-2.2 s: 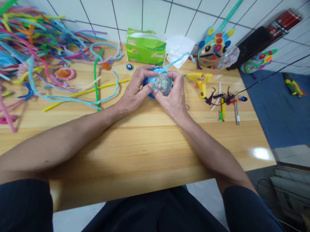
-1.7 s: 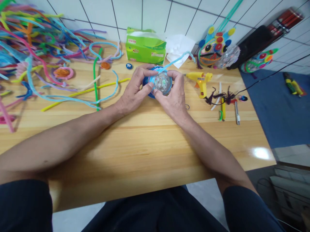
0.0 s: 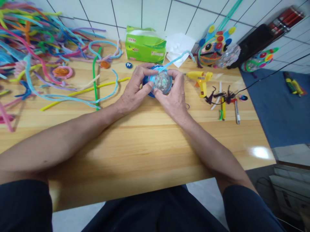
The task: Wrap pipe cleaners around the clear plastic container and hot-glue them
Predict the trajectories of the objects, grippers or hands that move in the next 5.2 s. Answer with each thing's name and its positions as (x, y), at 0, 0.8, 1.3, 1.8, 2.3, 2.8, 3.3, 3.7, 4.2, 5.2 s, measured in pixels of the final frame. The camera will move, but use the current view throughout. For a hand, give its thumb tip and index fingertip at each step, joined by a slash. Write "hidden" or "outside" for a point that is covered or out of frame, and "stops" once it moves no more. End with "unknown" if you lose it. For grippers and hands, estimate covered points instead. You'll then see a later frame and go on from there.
light blue pipe cleaner: (176, 59) (176, 59) (176, 60) (176, 59) (176, 59) (176, 60) (176, 59) (175, 60) (174, 60) (175, 53)
left hand: (152, 86)/(157, 74) (152, 86)/(157, 73) (152, 87)/(157, 74) (151, 87)/(157, 73) (151, 85)/(157, 74) (152, 86)/(158, 74) (152, 86)/(157, 74) (152, 85)/(157, 74) (152, 87)/(157, 67) (154, 91)/(156, 69)

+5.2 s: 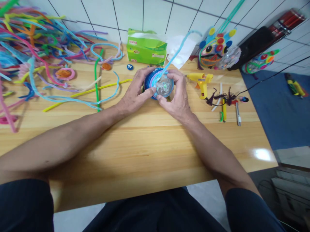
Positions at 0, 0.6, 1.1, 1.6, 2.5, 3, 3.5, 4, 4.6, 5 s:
light blue pipe cleaner: (175, 55) (176, 54) (177, 57) (176, 58) (173, 50) (179, 54) (182, 57) (182, 63) (169, 78) (175, 82)
right hand: (154, 96)/(164, 76) (152, 98)/(163, 76) (152, 97)/(162, 76) (177, 81)/(176, 79) (161, 99)/(169, 79) (164, 95)/(168, 78) (170, 89)/(168, 74) (175, 75)/(176, 78) (165, 82)/(165, 81) (164, 83)/(166, 86)

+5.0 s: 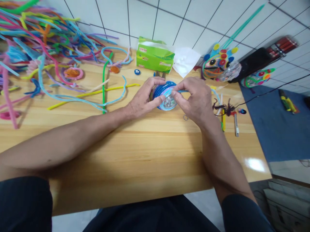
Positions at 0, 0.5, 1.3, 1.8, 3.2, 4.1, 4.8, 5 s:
right hand: (170, 91)/(172, 94) (169, 95)/(171, 97) (168, 95)/(170, 98) (167, 96)/(167, 97) (172, 95)/(176, 98) stops

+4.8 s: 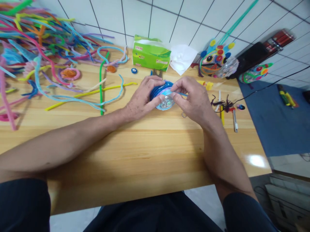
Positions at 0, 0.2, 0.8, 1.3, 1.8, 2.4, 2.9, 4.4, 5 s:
light blue pipe cleaner: (178, 93) (177, 94) (174, 94) (173, 93) (171, 92) (169, 92) (167, 93) (171, 91) (171, 92)
left hand: (164, 100)/(167, 84) (164, 100)/(167, 84) (164, 100)/(167, 85) (162, 99)/(164, 93) (162, 99)/(163, 94) (163, 100)/(165, 96) (163, 101)/(165, 97) (161, 96)/(164, 87) (163, 100)/(162, 87)
right hand: (166, 94)/(170, 94) (167, 93)/(172, 95) (172, 96)/(171, 96) (169, 93)/(169, 93) (166, 92)/(169, 93) (166, 93)/(169, 95) (168, 94)/(169, 95) (163, 92)/(168, 94) (162, 92)/(168, 92)

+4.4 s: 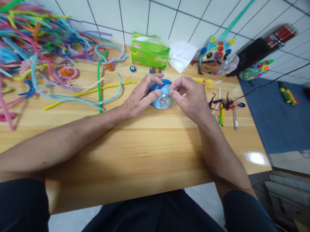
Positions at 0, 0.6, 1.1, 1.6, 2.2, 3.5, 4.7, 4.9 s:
light blue pipe cleaner: (170, 89) (170, 90) (171, 89) (177, 93) (178, 92) (171, 93) stops
left hand: (161, 94)/(163, 85) (162, 98)/(161, 85) (162, 100)/(166, 82) (165, 98)/(163, 82) (161, 106)/(168, 81) (162, 108)/(168, 82) stops

